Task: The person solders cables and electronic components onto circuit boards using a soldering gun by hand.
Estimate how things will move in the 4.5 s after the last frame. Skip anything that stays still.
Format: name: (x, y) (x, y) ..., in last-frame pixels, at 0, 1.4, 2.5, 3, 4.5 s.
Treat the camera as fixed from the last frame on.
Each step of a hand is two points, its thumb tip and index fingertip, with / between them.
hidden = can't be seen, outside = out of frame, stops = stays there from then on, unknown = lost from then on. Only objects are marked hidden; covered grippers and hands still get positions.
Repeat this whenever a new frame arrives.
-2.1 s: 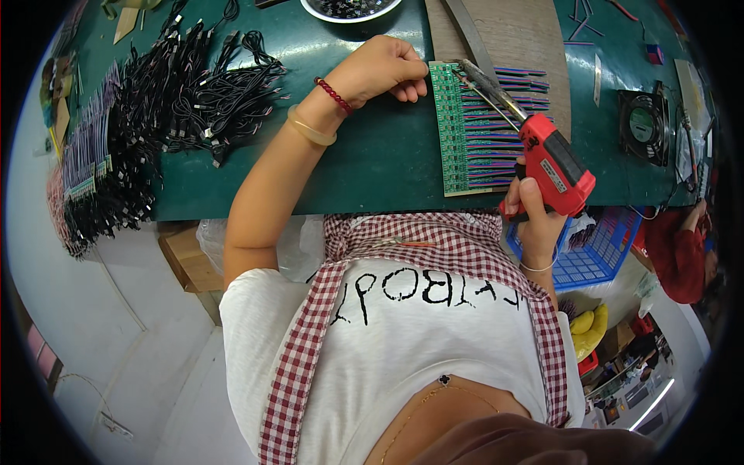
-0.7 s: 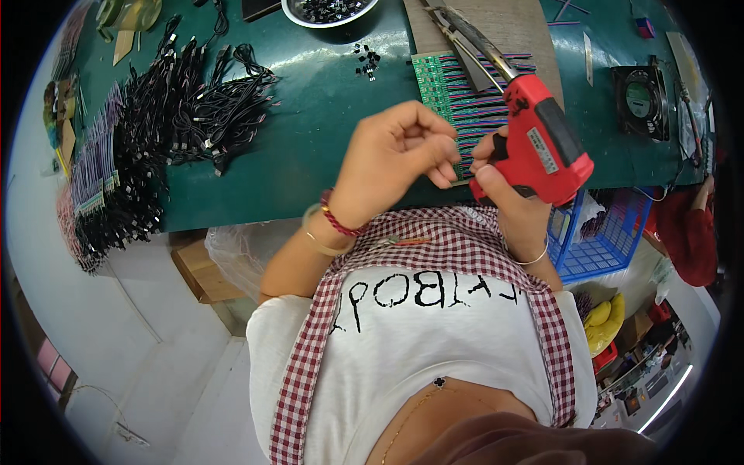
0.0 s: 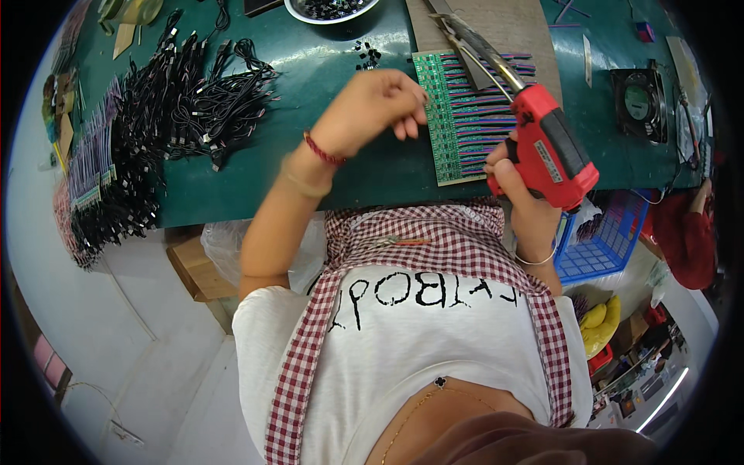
red soldering gun: (542, 135) (525, 147) (526, 147) (537, 148) (544, 139)
small black electronic component: (427, 102) (411, 66) hidden hidden (410, 68)
left hand: (421, 101)/(424, 105) (410, 71)/(406, 80) unknown
right hand: (495, 166)/(509, 135) (504, 176)/(503, 181) (501, 177)/(505, 180) (511, 177)/(514, 157) (502, 171)/(510, 138)

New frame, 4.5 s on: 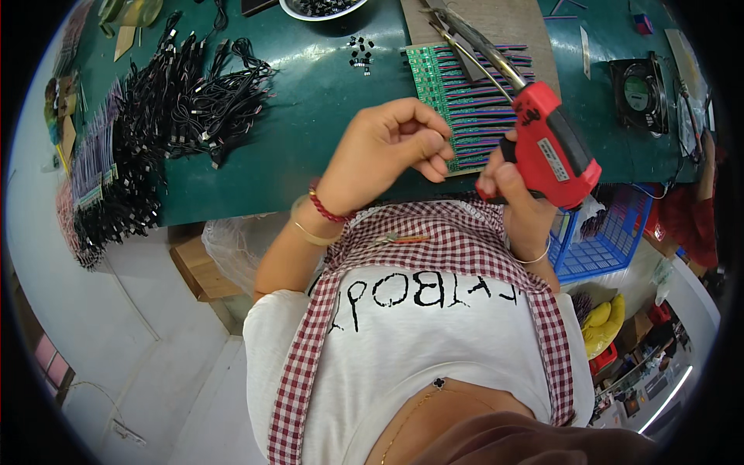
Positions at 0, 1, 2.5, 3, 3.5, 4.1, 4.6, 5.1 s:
red soldering gun: (544, 133) (547, 139) (521, 150) (533, 152) (540, 151) (561, 142) (532, 135) (537, 135)
small black electronic component: (449, 141) (411, 75) (410, 69) (412, 69) hidden hidden hidden hidden
small black electronic component: hidden hidden hidden hidden hidden hidden (476, 169) (428, 118)
left hand: (440, 135)/(448, 136) (407, 79)/(406, 87) (411, 72)/(402, 82) (412, 73)/(403, 83) (400, 76)/(392, 78) (382, 72)/(382, 77) (474, 173)/(465, 164) (422, 120)/(421, 125)
right hand: (502, 166)/(509, 132) (515, 167)/(517, 150) (500, 179)/(503, 168) (506, 179)/(510, 160) (512, 175)/(516, 154) (524, 168)/(528, 141) (479, 177)/(497, 135) (494, 169)/(504, 141)

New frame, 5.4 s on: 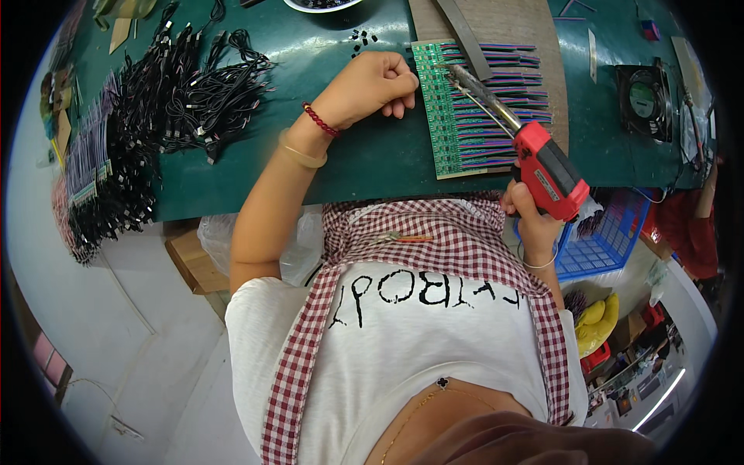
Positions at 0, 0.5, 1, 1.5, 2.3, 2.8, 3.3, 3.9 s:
red soldering gun: (541, 158) (528, 160) (525, 158) (525, 158) (540, 164) (640, 204) (669, 187) (676, 226)
left hand: (415, 82)/(411, 90) (413, 80)/(408, 88) (415, 80)/(409, 87) (417, 78)/(408, 86) (418, 78)/(407, 85) (406, 72)/(396, 76) (361, 59)/(351, 58) (364, 67)/(359, 63)
right hand: (516, 183)/(522, 162) (500, 189)/(506, 177) (503, 184)/(507, 174) (503, 184)/(508, 166) (512, 188)/(517, 166) (616, 213)/(614, 186) (659, 171)/(654, 175) (662, 212)/(664, 206)

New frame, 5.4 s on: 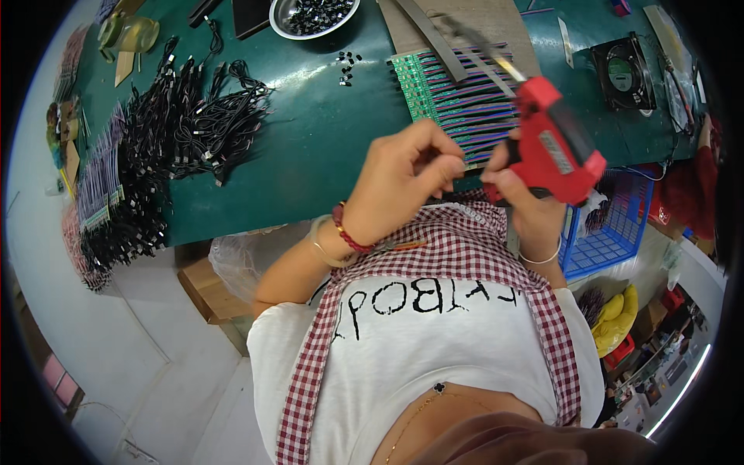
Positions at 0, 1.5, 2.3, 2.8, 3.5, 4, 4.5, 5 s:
red soldering gun: (546, 128) (517, 161) (516, 161) (529, 165) (546, 157) (527, 136) (507, 137) (532, 148)
small black electronic component: (464, 162) (405, 99) (405, 98) (405, 97) hidden hidden hidden hidden
small black electronic component: hidden hidden hidden hidden hidden (435, 130) (461, 171) (408, 115)
left hand: (459, 164)/(452, 159) (405, 101)/(398, 109) (406, 101)/(397, 109) (406, 100)/(399, 109) (356, 82)/(342, 80) (425, 131)/(426, 126) (453, 174)/(452, 168) (405, 117)/(405, 124)
right hand: (498, 174)/(513, 130) (502, 190)/(504, 167) (502, 189)/(502, 182) (508, 192)/(508, 171) (522, 182)/(519, 160) (482, 173)/(492, 138) (467, 176)/(472, 156) (501, 176)/(506, 157)

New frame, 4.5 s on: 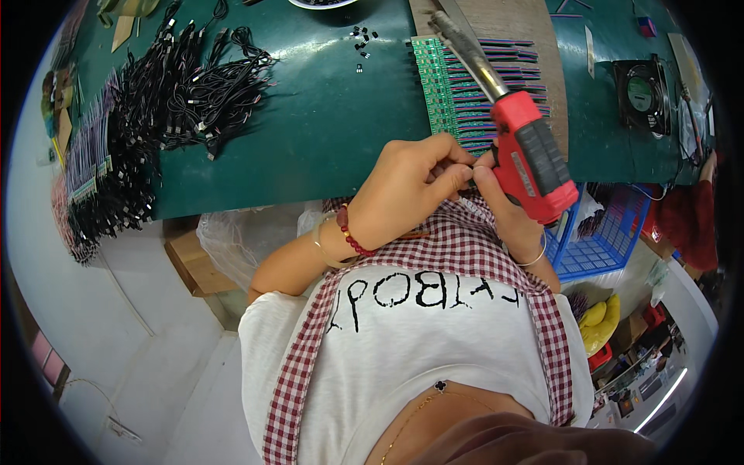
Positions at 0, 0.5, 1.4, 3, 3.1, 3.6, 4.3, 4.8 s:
red soldering gun: (524, 139) (546, 153) (526, 173) (528, 180) (528, 181) (548, 179) (573, 173) (533, 138)
small black electronic component: (472, 167) (422, 101) (421, 90) (422, 88) (422, 88) hidden hidden hidden
left hand: (464, 169)/(464, 163) (419, 103)/(418, 110) (423, 93)/(414, 103) (424, 92)/(413, 101) (424, 92)/(413, 100) (379, 60)/(363, 56) (363, 74)/(364, 75) (466, 149)/(470, 154)
right hand: (478, 173)/(486, 153) (511, 178)/(517, 158) (507, 198)/(504, 200) (504, 206)/(510, 182) (504, 207)/(508, 182) (521, 201)/(524, 174) (543, 193)/(541, 163) (477, 176)/(495, 135)

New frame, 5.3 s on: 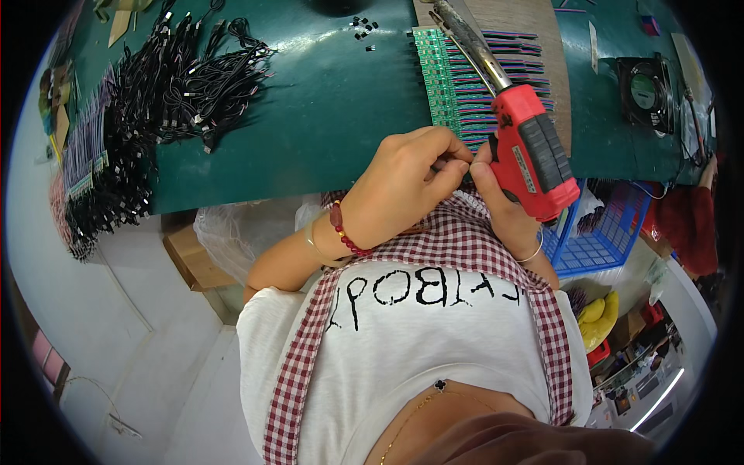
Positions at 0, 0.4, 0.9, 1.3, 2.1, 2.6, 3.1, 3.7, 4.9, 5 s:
red soldering gun: (525, 136) (560, 145) (538, 176) (530, 176) (529, 181) (526, 181) (535, 182) (551, 181) (573, 161) (575, 163)
small black electronic component: (470, 164) (427, 119) (422, 91) (421, 91) (424, 91) (423, 91) (423, 90) hidden hidden hidden
left hand: (457, 162)/(457, 158) (425, 122)/(421, 127) (424, 95)/(410, 103) (420, 96)/(410, 103) (421, 95)/(410, 102) (422, 95)/(410, 101) (420, 95)/(410, 102) (398, 81)/(381, 82) (393, 73)/(393, 63) (395, 78)/(395, 66)
right hand: (473, 170)/(477, 155) (505, 170)/(514, 143) (516, 200)/(520, 174) (507, 202)/(513, 178) (506, 206)/(506, 195) (501, 207)/(504, 193) (509, 205)/(514, 184) (520, 201)/(524, 175) (543, 183)/(542, 152) (545, 184)/(543, 153)

